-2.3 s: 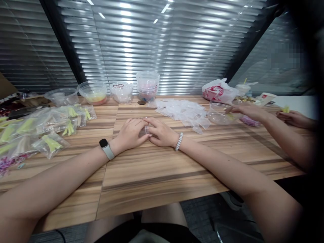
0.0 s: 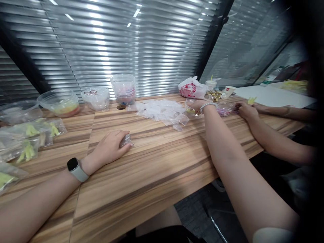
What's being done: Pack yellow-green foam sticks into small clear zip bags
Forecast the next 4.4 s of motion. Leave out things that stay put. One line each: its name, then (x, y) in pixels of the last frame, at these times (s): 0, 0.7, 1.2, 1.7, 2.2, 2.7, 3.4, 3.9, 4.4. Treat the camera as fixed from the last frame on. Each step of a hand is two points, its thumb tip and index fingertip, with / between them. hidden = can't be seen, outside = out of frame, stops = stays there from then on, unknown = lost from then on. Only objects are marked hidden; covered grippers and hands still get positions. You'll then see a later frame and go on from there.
small clear zip bag: (127, 140) (126, 140) (126, 139) (126, 138) (123, 135) (123, 131) (126, 134) stops
bundle of yellow-green foam sticks: (192, 111) hidden hidden hidden (131, 117) (121, 130) (123, 131) (118, 135) (114, 138)
left hand: (131, 144)/(130, 133) (131, 143)/(130, 133) (131, 142)/(130, 133) (130, 142)/(130, 132) (129, 140)/(126, 127) (127, 137)/(122, 123) (130, 140)/(125, 125) stops

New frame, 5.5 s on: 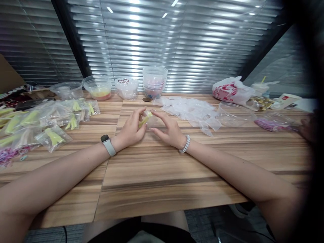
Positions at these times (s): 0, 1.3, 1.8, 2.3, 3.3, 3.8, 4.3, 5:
small clear zip bag: (149, 122) (155, 123) (156, 126) (153, 129) (150, 130) (151, 130) (151, 127) (149, 124)
bundle of yellow-green foam sticks: (145, 119) (155, 122) (156, 126) (152, 129) (148, 131) (149, 131) (149, 128) (148, 125)
left hand: (147, 125)/(147, 109) (156, 129)/(158, 126) (156, 129)/(158, 129) (153, 124)/(156, 129) (154, 123)/(157, 128) (154, 130)/(157, 130) (154, 127)/(155, 125) (155, 123)/(155, 123)
right hand: (153, 130)/(153, 112) (164, 116)/(158, 113) (165, 124)/(163, 118) (162, 127)/(160, 125) (156, 128)/(155, 128) (156, 127)/(158, 126) (158, 123)/(157, 122) (156, 126)/(154, 120)

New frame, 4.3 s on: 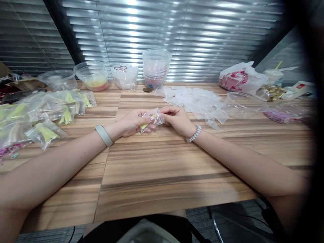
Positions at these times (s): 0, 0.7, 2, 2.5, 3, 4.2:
small clear zip bag: (151, 120) (149, 117) (155, 114) (153, 114) (153, 115) (151, 116)
bundle of yellow-green foam sticks: (149, 122) (149, 118) (155, 115) (153, 115) stops
right hand: (159, 116)/(158, 115) (157, 120)/(154, 113) (162, 110)/(162, 106) (160, 115)/(160, 108) (159, 114)/(160, 107) (157, 114)/(158, 117)

